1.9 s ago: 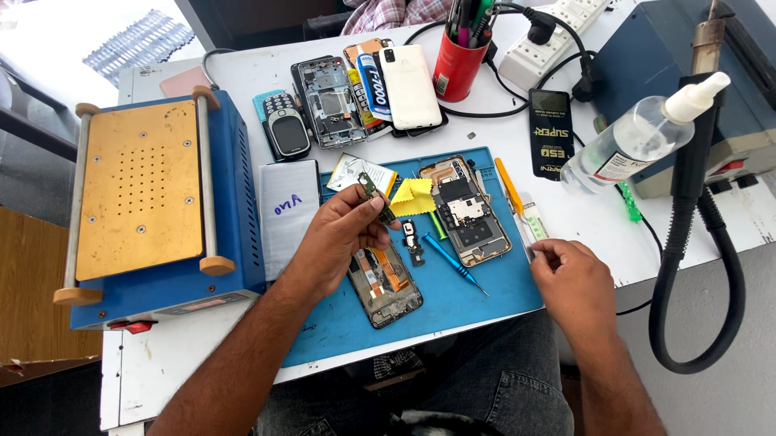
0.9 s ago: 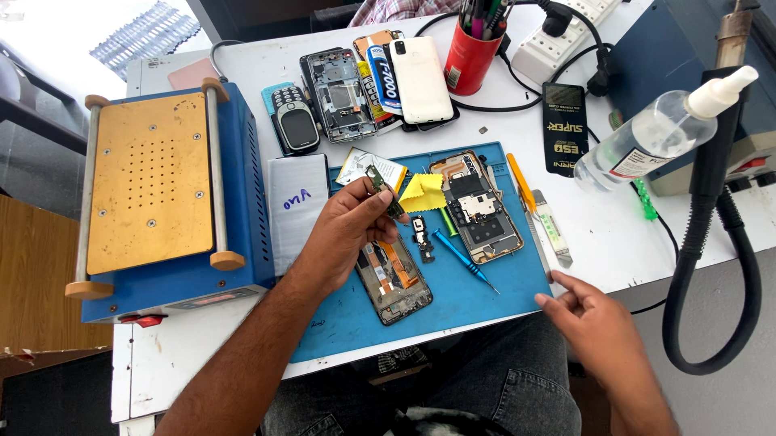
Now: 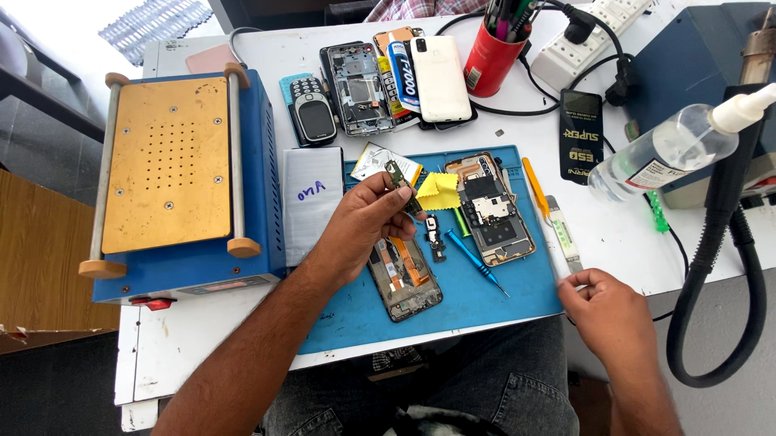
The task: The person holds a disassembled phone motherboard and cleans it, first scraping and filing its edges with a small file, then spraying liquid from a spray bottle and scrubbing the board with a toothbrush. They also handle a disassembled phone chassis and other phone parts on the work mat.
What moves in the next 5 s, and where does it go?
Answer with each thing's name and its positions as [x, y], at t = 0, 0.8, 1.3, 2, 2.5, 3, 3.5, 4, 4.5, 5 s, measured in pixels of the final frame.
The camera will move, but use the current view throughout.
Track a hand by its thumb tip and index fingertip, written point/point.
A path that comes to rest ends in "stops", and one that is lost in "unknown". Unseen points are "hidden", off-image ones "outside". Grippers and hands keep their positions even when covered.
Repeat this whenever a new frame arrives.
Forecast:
small green circuit board: [404, 188] [394, 198] [409, 185] [403, 173] [402, 168] [394, 169] [394, 168] [394, 167] [392, 166] [390, 158]
thin flat metal file: [558, 260] [572, 234] [501, 140] [486, 142] [481, 138] [473, 139] [467, 135] [460, 129] [459, 132] [469, 126]
left hand: [404, 188]/[407, 198] [397, 198]/[399, 207] [412, 203]/[417, 189] [405, 193]/[404, 161] [403, 191]/[399, 160] [395, 192]/[389, 161] [395, 191]/[393, 158] [394, 190]/[393, 153] [392, 187]/[390, 151] [390, 181]/[385, 149]
right hand: [561, 287]/[567, 290] [582, 230]/[587, 228] [479, 148]/[470, 153] [444, 164]/[462, 143] [438, 164]/[453, 143] [427, 167]/[442, 145] [421, 166]/[437, 143] [419, 160]/[430, 141] [417, 163]/[427, 144] [425, 151]/[438, 136]

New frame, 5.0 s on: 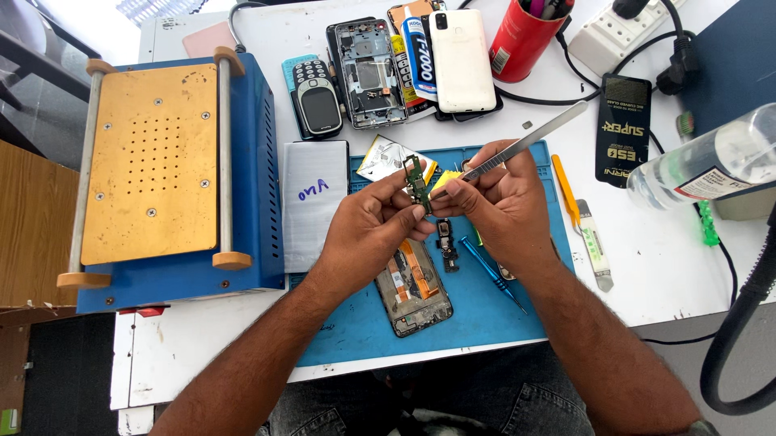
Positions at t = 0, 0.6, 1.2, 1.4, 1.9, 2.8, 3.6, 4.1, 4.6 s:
small green circuit board: [417, 182] [418, 181] [419, 189] [419, 189] [416, 181] [436, 197] [419, 176] [416, 168] [418, 168]
thin flat metal file: [512, 149] [511, 154] [499, 151] [497, 151] [507, 146] [484, 163] [493, 157] [503, 170] [501, 170]
left hand: [416, 210]/[412, 169] [418, 208]/[415, 166] [420, 215]/[416, 171] [420, 216]/[416, 171] [415, 205]/[413, 169] [423, 205]/[428, 185] [423, 195]/[429, 194] [414, 190]/[413, 169] [416, 191]/[416, 166]
right hand: [458, 180]/[474, 160] [451, 184]/[467, 163] [446, 190]/[458, 166] [445, 193]/[455, 171] [462, 175]/[470, 160] [438, 190]/[434, 187] [442, 197]/[445, 195] [462, 182]/[465, 182] [449, 196]/[445, 191]

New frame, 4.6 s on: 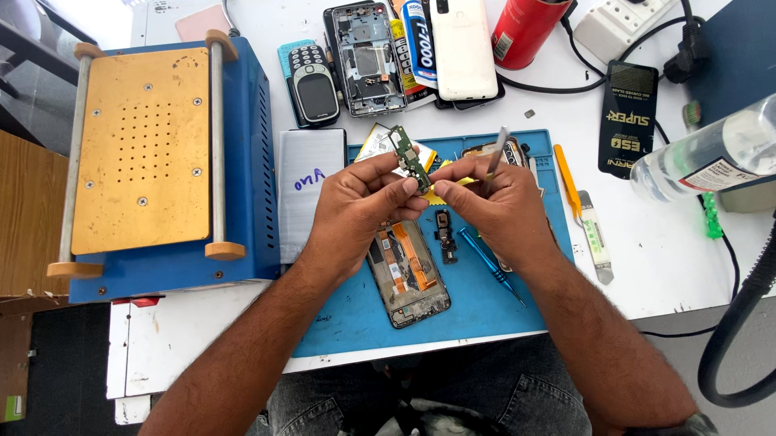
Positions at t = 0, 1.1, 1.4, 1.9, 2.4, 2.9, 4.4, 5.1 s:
small green circuit board: [410, 159] [396, 173] [390, 175] [389, 178] stops
thin flat metal file: [495, 161] [528, 167] [528, 181] [524, 185] [523, 186] [523, 185] [519, 195] [520, 195]
left hand: [407, 183]/[409, 157] [412, 187]/[414, 173] [410, 184]/[408, 172] [409, 184]/[401, 174] [410, 186]/[404, 179] stops
right hand: [441, 188]/[437, 182] [508, 152]/[462, 170] [463, 184]/[456, 171] [451, 183]/[453, 174] [451, 182]/[453, 176] [452, 180]/[453, 175] [449, 184]/[449, 176] [453, 185]/[456, 175]

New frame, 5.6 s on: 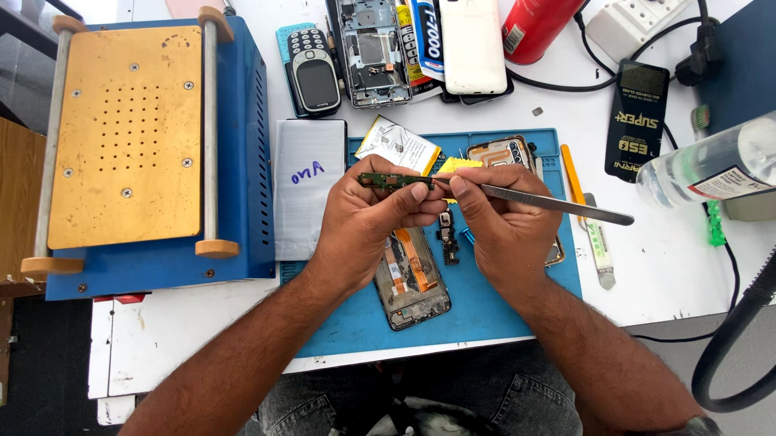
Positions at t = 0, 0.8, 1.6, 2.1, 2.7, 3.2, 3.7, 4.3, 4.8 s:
small green circuit board: [395, 182] [395, 183] [398, 187] [398, 180] [399, 179] [397, 177] [405, 178] [426, 169] [429, 173]
thin flat metal file: [535, 201] [535, 206] [538, 199] [536, 192] [538, 197] [540, 211] [520, 179] [451, 240] [521, 221]
left hand: [415, 187]/[412, 178] [414, 189]/[411, 183] [419, 195]/[418, 189] [419, 190]/[417, 181] [422, 188]/[421, 179] [420, 185]/[420, 176] [423, 192]/[424, 178] [429, 195]/[419, 147] [431, 194]/[425, 149]
right hand: [463, 185]/[464, 175] [456, 192]/[459, 182] [461, 189]/[461, 181] [465, 187]/[466, 176] [467, 192]/[469, 180] [461, 207]/[460, 198] [475, 174]/[462, 156] [442, 201]/[450, 195] [471, 184]/[475, 202]

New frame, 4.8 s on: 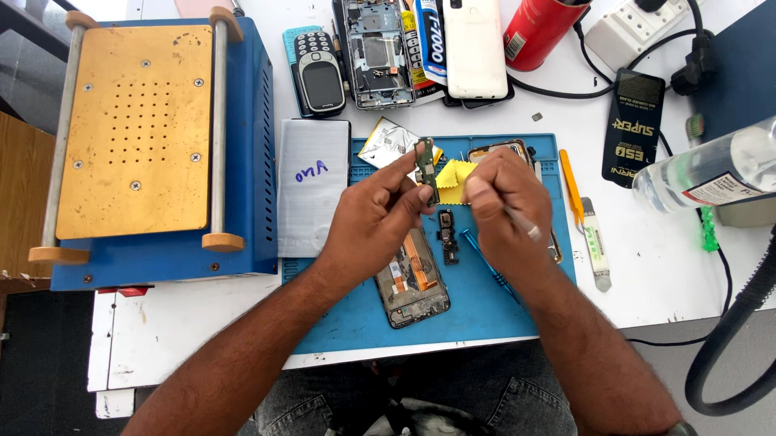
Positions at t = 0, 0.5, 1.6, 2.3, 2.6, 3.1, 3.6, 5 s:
small green circuit board: [427, 171] [426, 167] [431, 174] [414, 158] [414, 156] [409, 155] stops
thin flat metal file: [515, 218] [479, 212] [451, 250] [501, 231] [551, 175] [564, 150] [518, 168] [564, 118]
left hand: [429, 191]/[423, 147] [429, 192]/[423, 148] [432, 196]/[428, 162] [417, 177]/[419, 141] [415, 177]/[419, 141] [411, 175]/[415, 138] [409, 171]/[412, 133] [407, 173]/[409, 139]
right hand: [467, 181]/[471, 200] [443, 194]/[443, 191] [446, 197]/[459, 203] [479, 185]/[471, 194] [494, 171]/[466, 173] [503, 154]/[476, 154] [486, 171]/[489, 169] [529, 137]/[527, 134]

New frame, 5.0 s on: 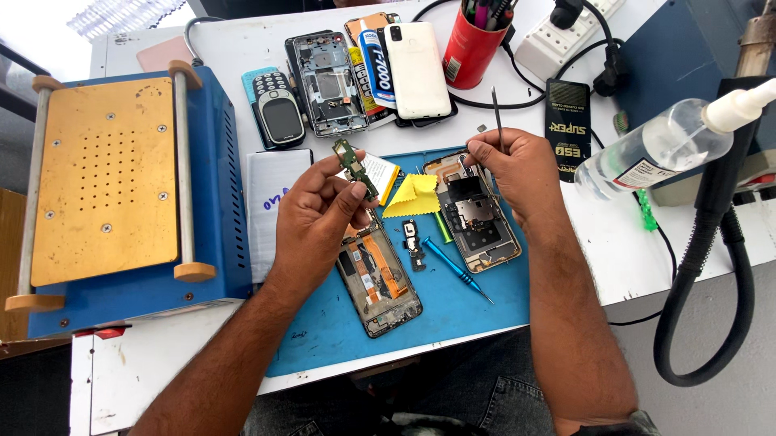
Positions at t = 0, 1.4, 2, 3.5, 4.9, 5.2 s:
small green circuit board: [356, 171] [388, 193] [410, 196] [400, 198] [331, 162] [342, 171]
thin flat metal file: [498, 125] [456, 181] hidden hidden [400, 169] [417, 185]
left hand: [360, 187]/[361, 156] [386, 212]/[379, 171] [396, 210]/[403, 196] [373, 190]/[382, 173] [340, 170]/[315, 121] [356, 174]/[336, 124]
right hand: [471, 144]/[470, 142] [421, 190]/[411, 163] [425, 191]/[425, 174] [424, 194]/[417, 185] [427, 182]/[423, 171] [433, 178]/[435, 171]

